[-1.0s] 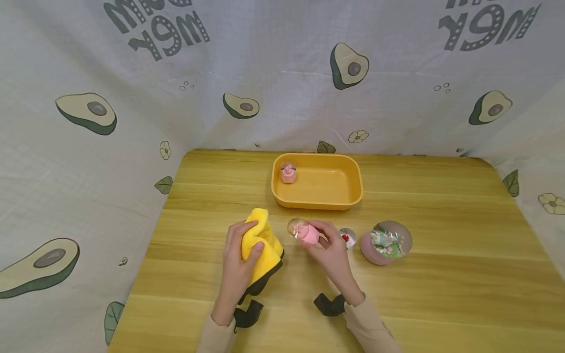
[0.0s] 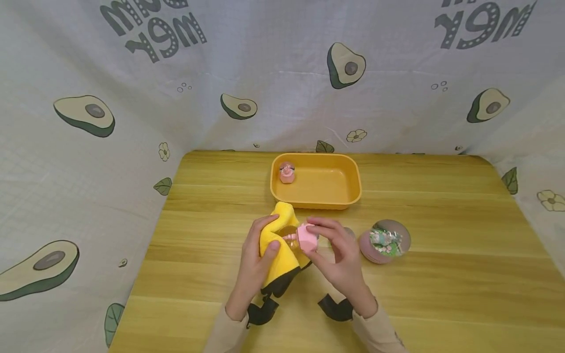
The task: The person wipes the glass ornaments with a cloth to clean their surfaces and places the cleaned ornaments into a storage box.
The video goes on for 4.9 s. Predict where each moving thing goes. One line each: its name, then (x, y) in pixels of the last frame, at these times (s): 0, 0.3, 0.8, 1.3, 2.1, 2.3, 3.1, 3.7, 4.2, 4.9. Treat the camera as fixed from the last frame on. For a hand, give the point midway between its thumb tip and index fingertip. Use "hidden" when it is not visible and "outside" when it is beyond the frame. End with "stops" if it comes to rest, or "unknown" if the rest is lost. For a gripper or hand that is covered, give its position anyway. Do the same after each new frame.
left hand: (289, 229) (293, 227) (297, 234) (301, 239) (301, 237) (297, 232) (301, 238) (294, 229) (301, 239) (292, 229)

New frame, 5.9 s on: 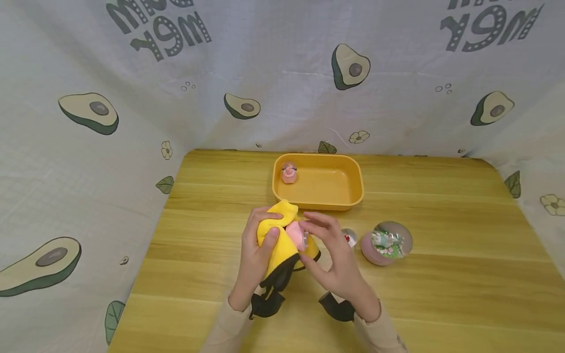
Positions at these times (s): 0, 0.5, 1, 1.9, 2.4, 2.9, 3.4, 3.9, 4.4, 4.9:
small snow globe with pink base: (294, 235) (297, 239) (299, 239) (300, 240) (304, 242) (306, 236) (312, 230) (324, 230) (321, 233) (316, 233)
left hand: (291, 224) (300, 232) (302, 235) (304, 238) (305, 241) (293, 229) (287, 226) (282, 225) (285, 226) (289, 227)
right hand: (310, 240) (316, 245) (315, 236) (316, 240) (323, 238) (326, 236) (333, 235) (332, 229) (329, 235) (329, 234)

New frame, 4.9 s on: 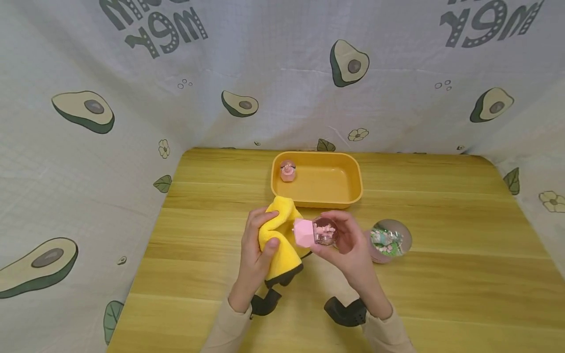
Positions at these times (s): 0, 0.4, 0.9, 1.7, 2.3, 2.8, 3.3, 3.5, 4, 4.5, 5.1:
small snow globe with pink base: (315, 232) (306, 234) (301, 240) stops
left hand: (287, 227) (291, 225) (300, 231) (292, 228) (300, 234) (292, 226) (296, 229) (290, 225) (299, 233) (292, 225) (295, 232)
right hand: (327, 233) (322, 240) (314, 245) (311, 242) (316, 239) (310, 246) (314, 234) (309, 241) (314, 238) (309, 247) (312, 237)

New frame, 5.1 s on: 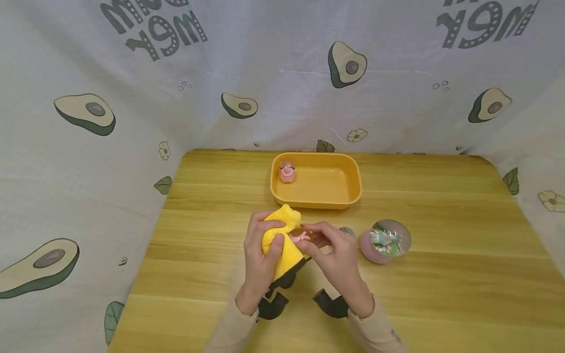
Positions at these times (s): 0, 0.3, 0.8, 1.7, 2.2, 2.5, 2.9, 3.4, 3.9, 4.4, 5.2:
yellow cleaning cloth: (283, 246) (276, 244) (283, 247) (283, 242) (281, 242) (277, 242) (271, 243) (265, 247) stops
small snow globe with pink base: (299, 238) (293, 238) (298, 242) (301, 235) (300, 235) (301, 233) (306, 221) (312, 194) (309, 174) (307, 171) (307, 170)
left hand: (294, 231) (285, 223) (294, 232) (296, 233) (292, 231) (286, 229) (276, 230) (270, 233) stops
right hand: (311, 236) (303, 244) (312, 244) (310, 230) (307, 230) (310, 228) (315, 216) (322, 186) (320, 164) (317, 162) (315, 162)

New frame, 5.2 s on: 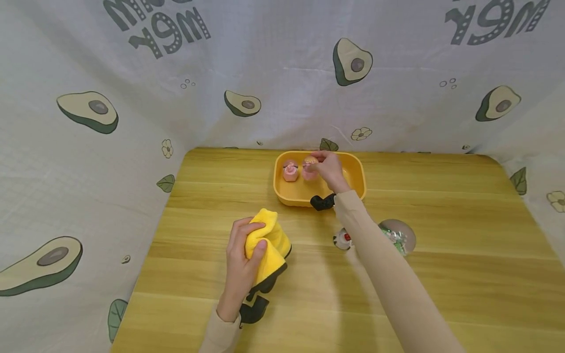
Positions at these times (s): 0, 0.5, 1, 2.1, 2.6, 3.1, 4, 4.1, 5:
right hand: (319, 161) (320, 163) (320, 164) (333, 151) (354, 165) (372, 198) (362, 234) (360, 236) (356, 242)

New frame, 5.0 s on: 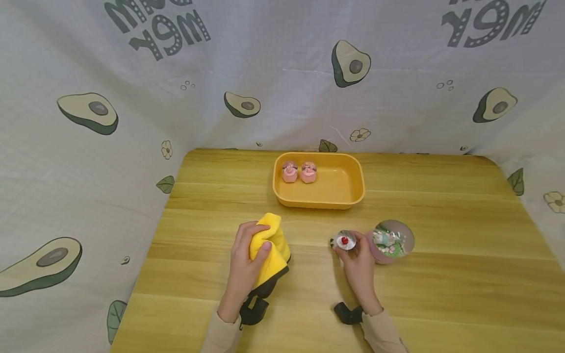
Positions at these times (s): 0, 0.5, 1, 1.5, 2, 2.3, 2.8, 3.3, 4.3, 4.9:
yellow cleaning cloth: (269, 253) (275, 253) (284, 256) (290, 259) (288, 259) (289, 258) (290, 256) (289, 258) (286, 259) (285, 256)
small snow globe with white base and red figure: (344, 242) (340, 240) (325, 239) (308, 251) (304, 253) (303, 252) (301, 247) (302, 253) (299, 258) (299, 249)
left hand: (280, 238) (286, 236) (295, 237) (304, 236) (302, 237) (305, 242) (304, 239) (304, 240) (300, 241) (298, 236)
right hand: (355, 242) (351, 240) (341, 242) (319, 260) (321, 261) (320, 256) (318, 245) (321, 257) (317, 262) (315, 250)

